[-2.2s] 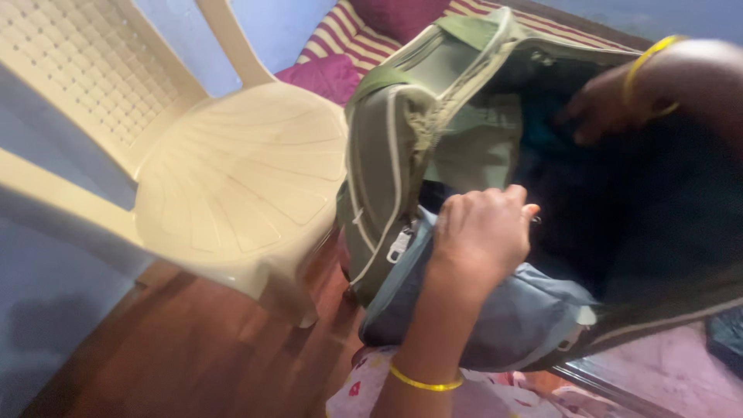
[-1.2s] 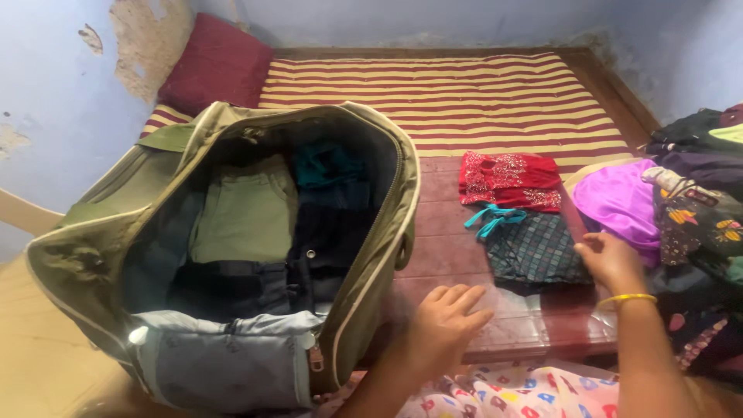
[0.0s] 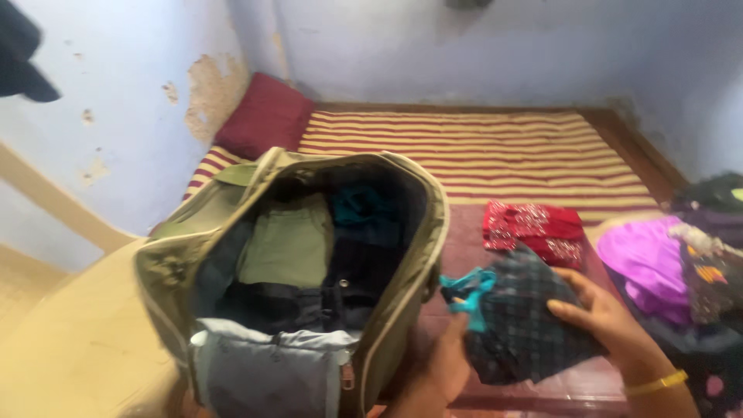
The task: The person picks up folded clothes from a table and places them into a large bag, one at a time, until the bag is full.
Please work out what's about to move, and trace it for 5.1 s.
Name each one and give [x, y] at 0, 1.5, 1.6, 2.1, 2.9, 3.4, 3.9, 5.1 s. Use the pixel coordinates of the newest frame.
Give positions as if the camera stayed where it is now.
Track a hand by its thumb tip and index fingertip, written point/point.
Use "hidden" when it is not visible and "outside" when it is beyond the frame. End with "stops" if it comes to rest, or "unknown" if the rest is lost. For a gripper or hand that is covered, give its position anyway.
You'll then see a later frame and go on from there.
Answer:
dark plaid garment with teal ribbon: [528, 316] [314, 224] [317, 220] [326, 223] [337, 208] [315, 214] [301, 213] [301, 213]
left hand: [454, 305]/[478, 304] [252, 247]/[260, 241] [247, 249]/[255, 239] [244, 251]/[260, 241] [252, 247]/[271, 240] [247, 250]/[258, 238] [244, 251]/[249, 237] [511, 341]/[533, 303]
right hand: [557, 303]/[548, 276] [309, 197]/[311, 181] [316, 185]/[317, 178] [294, 203]/[292, 194] [387, 222]/[391, 221] [360, 227]/[341, 228] [370, 326]/[373, 332] [582, 274]/[594, 257]

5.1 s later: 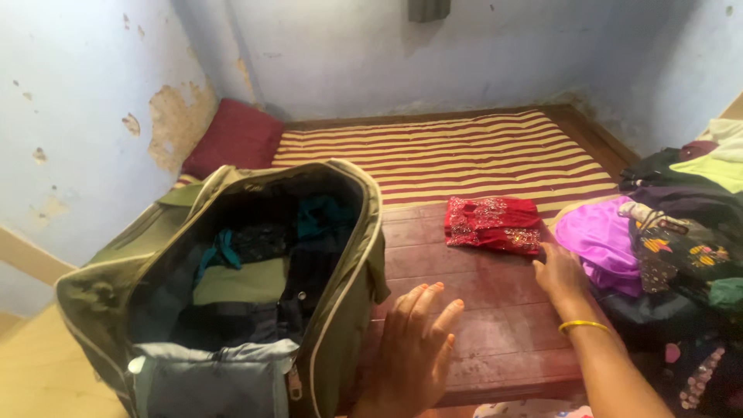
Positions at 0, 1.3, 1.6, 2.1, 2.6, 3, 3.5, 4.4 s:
red sequined garment: [493, 224] [482, 291] [476, 286] [477, 299] [534, 365] [503, 308] [551, 181] [507, 272]
left hand: [450, 344]/[458, 305] [435, 365]/[435, 349] [437, 349]/[437, 336] [431, 330]/[426, 310] outside outside/[499, 391] [418, 356]/[425, 322] [483, 406]/[494, 390]
right hand: [535, 263]/[543, 245] [487, 344]/[466, 304] [473, 324]/[461, 300] [485, 293]/[479, 281] [534, 325]/[518, 308] [525, 252]/[504, 245] [608, 45]/[571, 34] [545, 122]/[535, 112]

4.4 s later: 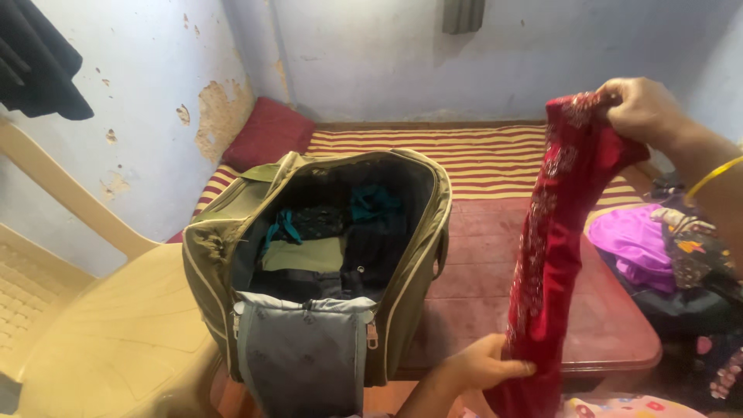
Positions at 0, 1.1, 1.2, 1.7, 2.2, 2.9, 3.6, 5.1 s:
red sequined garment: [555, 250] [508, 279] [509, 276] [500, 281] [506, 267] [506, 271] [500, 299] [497, 300]
left hand: [531, 368]/[539, 357] [460, 289]/[475, 312] [456, 284]/[486, 297] [460, 291]/[469, 291] [475, 298]/[466, 288] [465, 282]/[460, 267] [474, 283]/[498, 291] [462, 310]/[440, 273]
right hand: [600, 109]/[591, 100] [508, 377]/[482, 362] [517, 383]/[490, 373] [535, 258]/[536, 246] [506, 339]/[489, 306] [501, 324]/[486, 310] [499, 353]/[480, 340] [483, 340]/[465, 289]

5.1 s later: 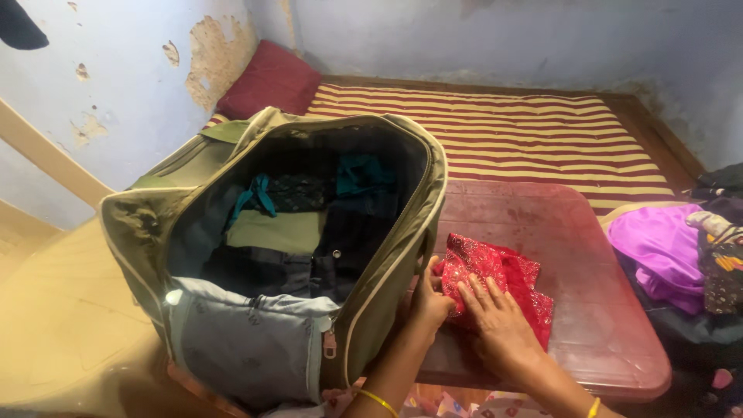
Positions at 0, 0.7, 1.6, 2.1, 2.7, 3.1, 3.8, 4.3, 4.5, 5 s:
olive green duffel bag: [279, 250] [279, 250] [279, 250] [279, 250] [279, 250] [279, 250] [335, 262] [302, 284] [243, 288] [140, 303]
red sequined garment: [497, 290] [584, 226] [307, 177] [267, 240] [207, 295] stops
left hand: [456, 303]/[437, 258] [290, 214]/[328, 171] [344, 248]/[340, 236] [261, 233]/[273, 224] [141, 259]/[144, 251] [180, 265]/[193, 271] [201, 318]/[228, 303] [172, 337]/[200, 315] [126, 373]/[129, 356] [19, 409]/[12, 397]
right hand: [475, 339]/[462, 281] [603, 182]/[586, 171] [354, 115]/[343, 108] [367, 185]/[383, 165] [330, 227]/[325, 210] [434, 133]/[444, 122] [456, 145]/[466, 139] [393, 96]/[405, 88] [343, 72]/[354, 64] [272, 117]/[283, 109]

